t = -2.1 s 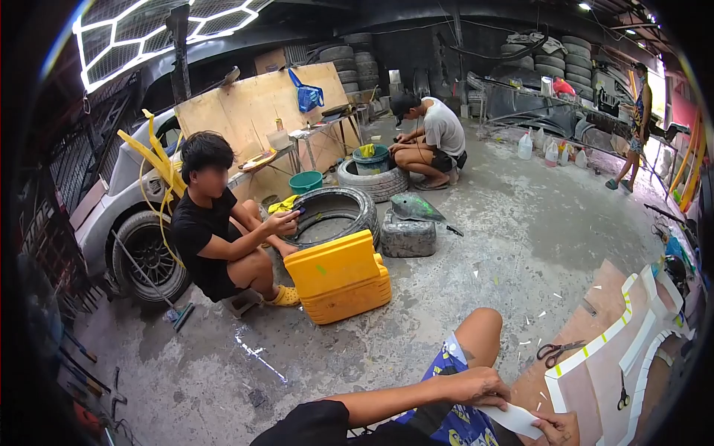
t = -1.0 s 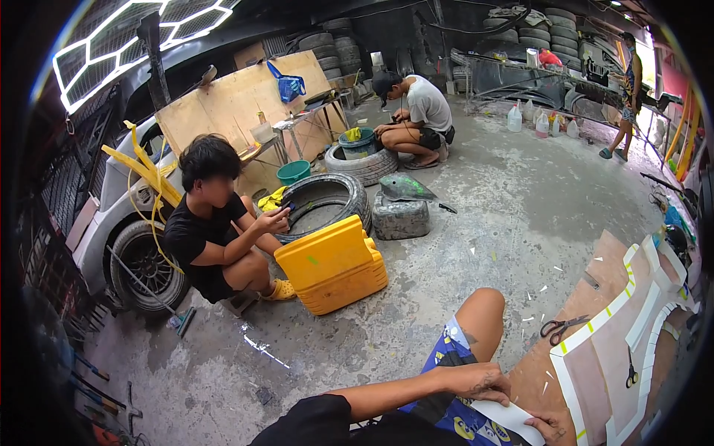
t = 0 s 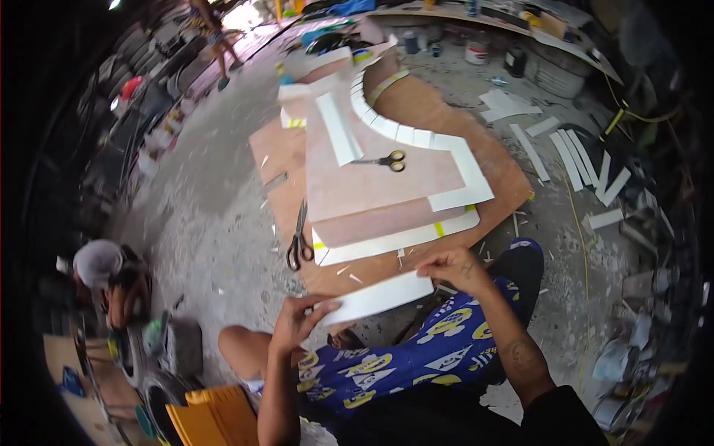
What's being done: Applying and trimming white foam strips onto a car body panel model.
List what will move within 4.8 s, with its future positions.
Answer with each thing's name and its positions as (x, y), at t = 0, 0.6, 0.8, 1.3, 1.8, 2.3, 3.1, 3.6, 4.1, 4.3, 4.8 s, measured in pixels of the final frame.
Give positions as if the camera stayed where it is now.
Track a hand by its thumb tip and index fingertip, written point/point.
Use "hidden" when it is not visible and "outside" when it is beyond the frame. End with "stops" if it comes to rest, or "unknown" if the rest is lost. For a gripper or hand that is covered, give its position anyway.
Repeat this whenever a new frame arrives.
white foam strip: (377, 298) (384, 243) (377, 238) (375, 234) (380, 232) stops
left hand: (333, 306)/(333, 301) (337, 257)/(338, 251) (331, 247)/(331, 243) (328, 241)/(332, 240) (330, 240)/(334, 240) stops
right hand: (419, 269)/(417, 268) (425, 228)/(427, 220) (420, 228)/(420, 222) (416, 227)/(416, 225) (421, 224)/(418, 224) (424, 219)/(422, 220) stops

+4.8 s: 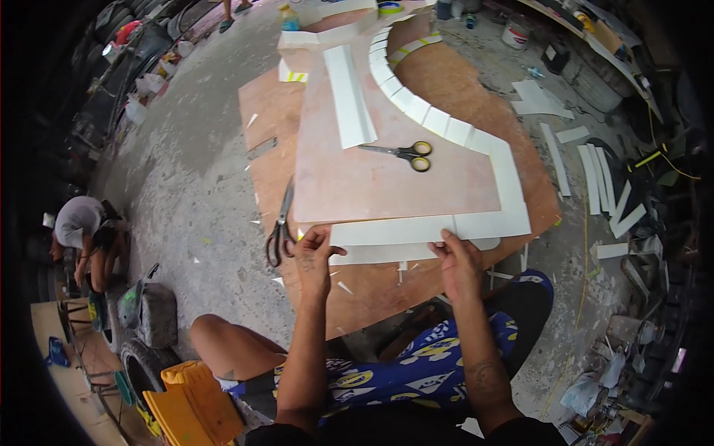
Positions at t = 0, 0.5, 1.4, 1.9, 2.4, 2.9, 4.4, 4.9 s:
left hand: (333, 230)/(335, 229) (333, 228)/(337, 228) (342, 234)/(340, 227) (330, 236)/(330, 236) (325, 242)/(325, 242) stops

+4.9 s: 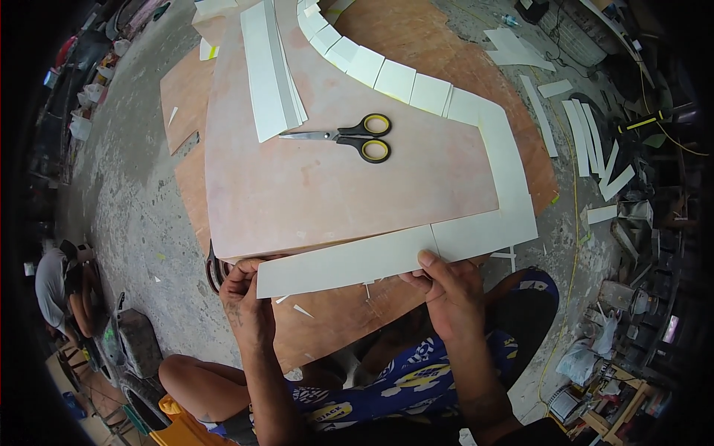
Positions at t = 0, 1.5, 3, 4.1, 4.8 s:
white foam strip: (348, 263) (347, 261) (347, 248) (347, 263) (352, 256)
left hand: (263, 269)/(265, 266) (268, 266)/(268, 266) (279, 257)/(276, 253) (276, 267)/(273, 268) (273, 263)/(272, 262)
right hand: (428, 253)/(425, 248) (430, 254)/(430, 243) (425, 261)/(416, 221) (440, 254)/(420, 219) (438, 255)/(430, 220)

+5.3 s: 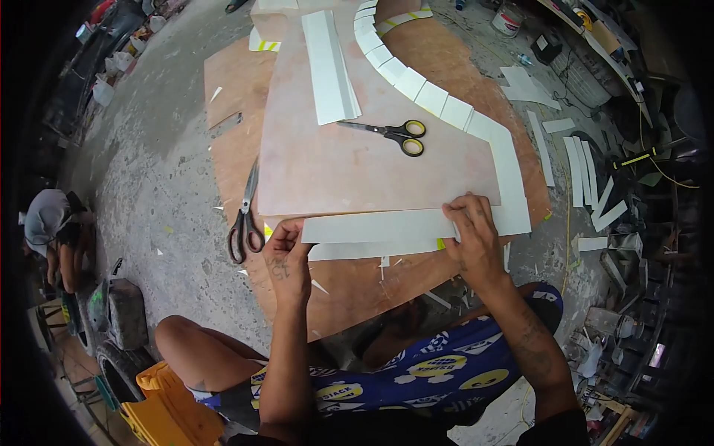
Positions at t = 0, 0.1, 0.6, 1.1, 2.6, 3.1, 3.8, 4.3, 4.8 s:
white foam strip: (379, 226) (383, 226) (381, 226) (373, 226) (370, 227) (365, 225) stops
left hand: (309, 227)/(308, 225) (312, 225)/(311, 223) (307, 226)/(306, 223) (313, 225)/(312, 222) (317, 228)/(316, 223) (318, 230)/(315, 225) (318, 239)/(315, 234) stops
right hand: (448, 239)/(448, 208) (449, 238)/(451, 207) (447, 234)/(451, 206) (412, 238)/(407, 207) unknown

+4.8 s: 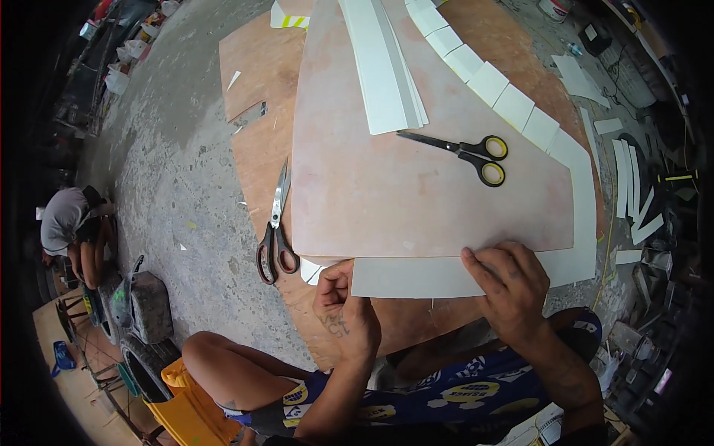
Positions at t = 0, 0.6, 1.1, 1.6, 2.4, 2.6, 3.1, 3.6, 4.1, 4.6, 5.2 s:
white foam strip: (426, 278) (426, 277) (426, 277) (426, 276) (428, 272) (436, 274) (449, 271) stops
large scissors with black and red handles: (274, 226) (274, 226) (274, 226) (274, 226) (274, 226) (274, 226) (274, 226) (274, 226) (269, 211) (317, 345) (400, 378)
left hand: (359, 272)/(355, 268) (365, 270)/(360, 265) (361, 265)/(361, 259) (358, 264)/(361, 259) (359, 260)/(357, 277) (352, 280)/(336, 281) (397, 263)/(397, 230) (373, 316)/(377, 297) (279, 222)/(254, 214) (310, 358)/(301, 331) (335, 404)/(316, 395)
right hand: (481, 277)/(470, 251) (483, 275)/(473, 249) (485, 281)/(470, 246) (485, 282)/(471, 247) (475, 275)/(469, 243) (472, 268)/(466, 242) (507, 279)/(499, 218) (522, 333)/(528, 302) (411, 333)/(410, 321) (390, 353)/(378, 319) (392, 382)/(406, 349)

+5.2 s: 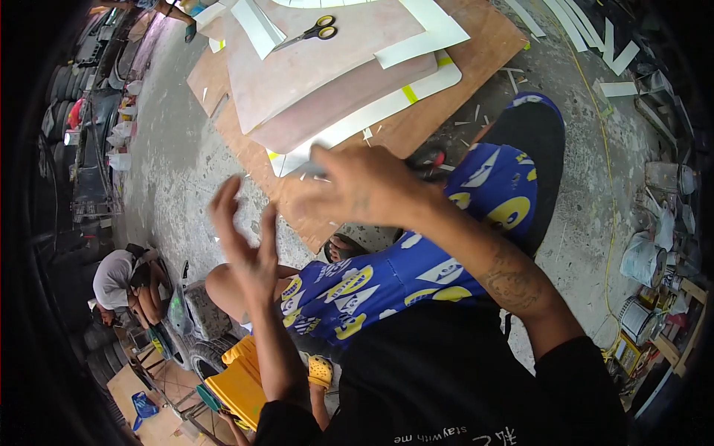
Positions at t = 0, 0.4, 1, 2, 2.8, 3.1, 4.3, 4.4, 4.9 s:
large scissors with black and red handles: (315, 169) (371, 183) (342, 193) (356, 95) (345, 96) (330, 104) (261, 146) (255, 149) (264, 146)
left hand: (268, 207)/(240, 182) (318, 246)/(311, 227) (331, 212)/(327, 210) (357, 112)/(351, 122) (344, 110)/(338, 119) (327, 119)/(323, 128) (256, 163)/(258, 167) (250, 165)/(252, 168) (259, 161)/(258, 167)
right hand: (311, 177)/(324, 155) (335, 229)/(338, 223) (343, 182)/(347, 172) (332, 60)/(362, 60) (370, 70)/(361, 65) (368, 61)/(354, 59) (375, 51)/(355, 55) (375, 50)/(354, 55) (378, 62)/(352, 59)

